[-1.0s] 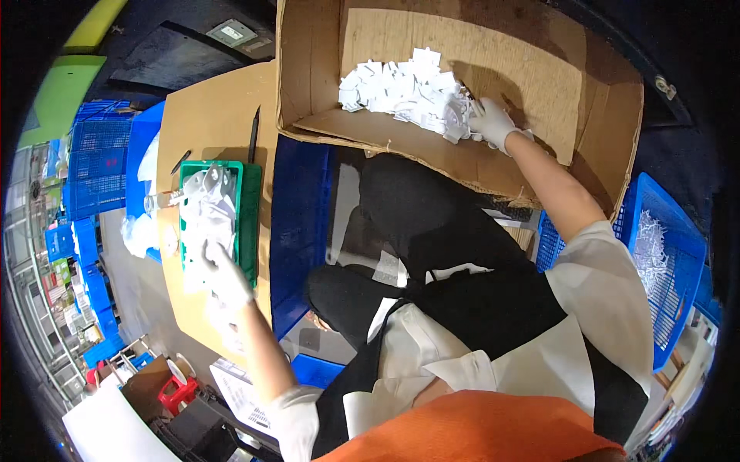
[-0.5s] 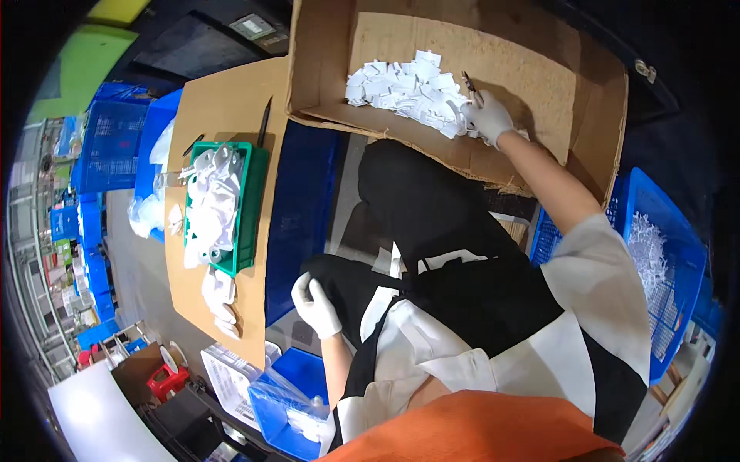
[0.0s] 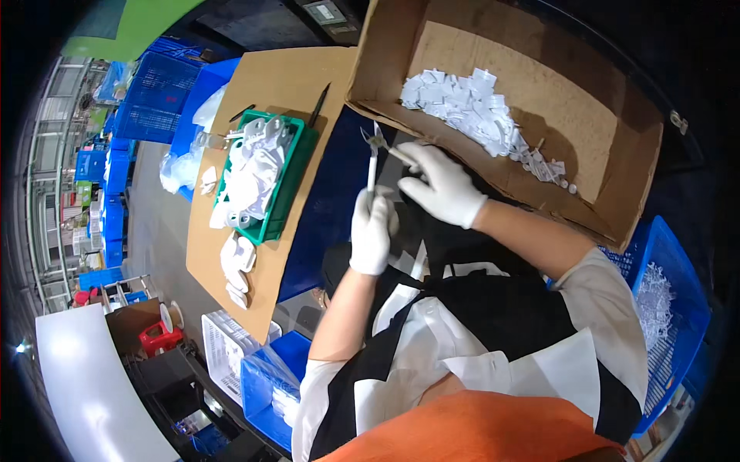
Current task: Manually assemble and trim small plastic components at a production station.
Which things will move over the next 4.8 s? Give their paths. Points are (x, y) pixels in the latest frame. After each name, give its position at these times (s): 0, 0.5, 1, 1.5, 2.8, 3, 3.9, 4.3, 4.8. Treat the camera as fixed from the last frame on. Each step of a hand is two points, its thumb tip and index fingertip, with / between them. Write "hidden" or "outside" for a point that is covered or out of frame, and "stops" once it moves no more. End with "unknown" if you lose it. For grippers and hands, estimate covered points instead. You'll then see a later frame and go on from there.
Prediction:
metal cutting nippers: (377, 147) (288, 81) (281, 96) stops
left hand: (382, 194)/(389, 193) (273, 75)/(284, 77) (317, 108)/(296, 100) (373, 204)/(365, 187) (398, 241)/(399, 236) (401, 238)/(404, 232) (430, 100)/(418, 84) (446, 117)/(443, 85) (451, 121)/(453, 95)
right hand: (407, 181)/(405, 149) (536, 148)/(536, 143) (552, 161)/(563, 156) (526, 159)/(531, 162) (626, 202)/(624, 194) (554, 171)/(552, 161) (509, 142)/(508, 144) (464, 128)/(478, 100) (454, 127)/(464, 96)

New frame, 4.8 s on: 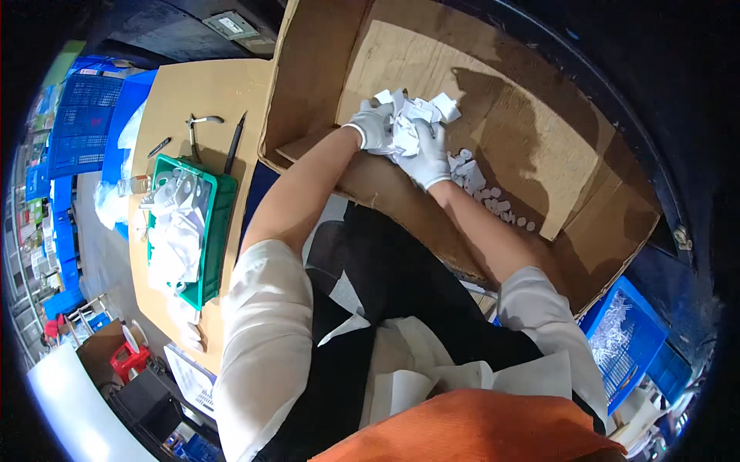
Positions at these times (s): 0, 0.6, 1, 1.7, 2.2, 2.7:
bunch of flat white plastic parts: (406, 126) (412, 133) (406, 138) (417, 116) (398, 124) (196, 274)
left hand: (395, 146)/(400, 109) (403, 149)/(413, 117) (390, 161)/(405, 124) (414, 117)/(420, 108) (381, 145)/(390, 110) (200, 304)/(200, 257)
right hand: (398, 156)/(414, 119) (401, 151)/(416, 113) (406, 162)/(414, 124) (426, 117)/(416, 103) (410, 138)/(390, 77) (202, 291)/(173, 229)

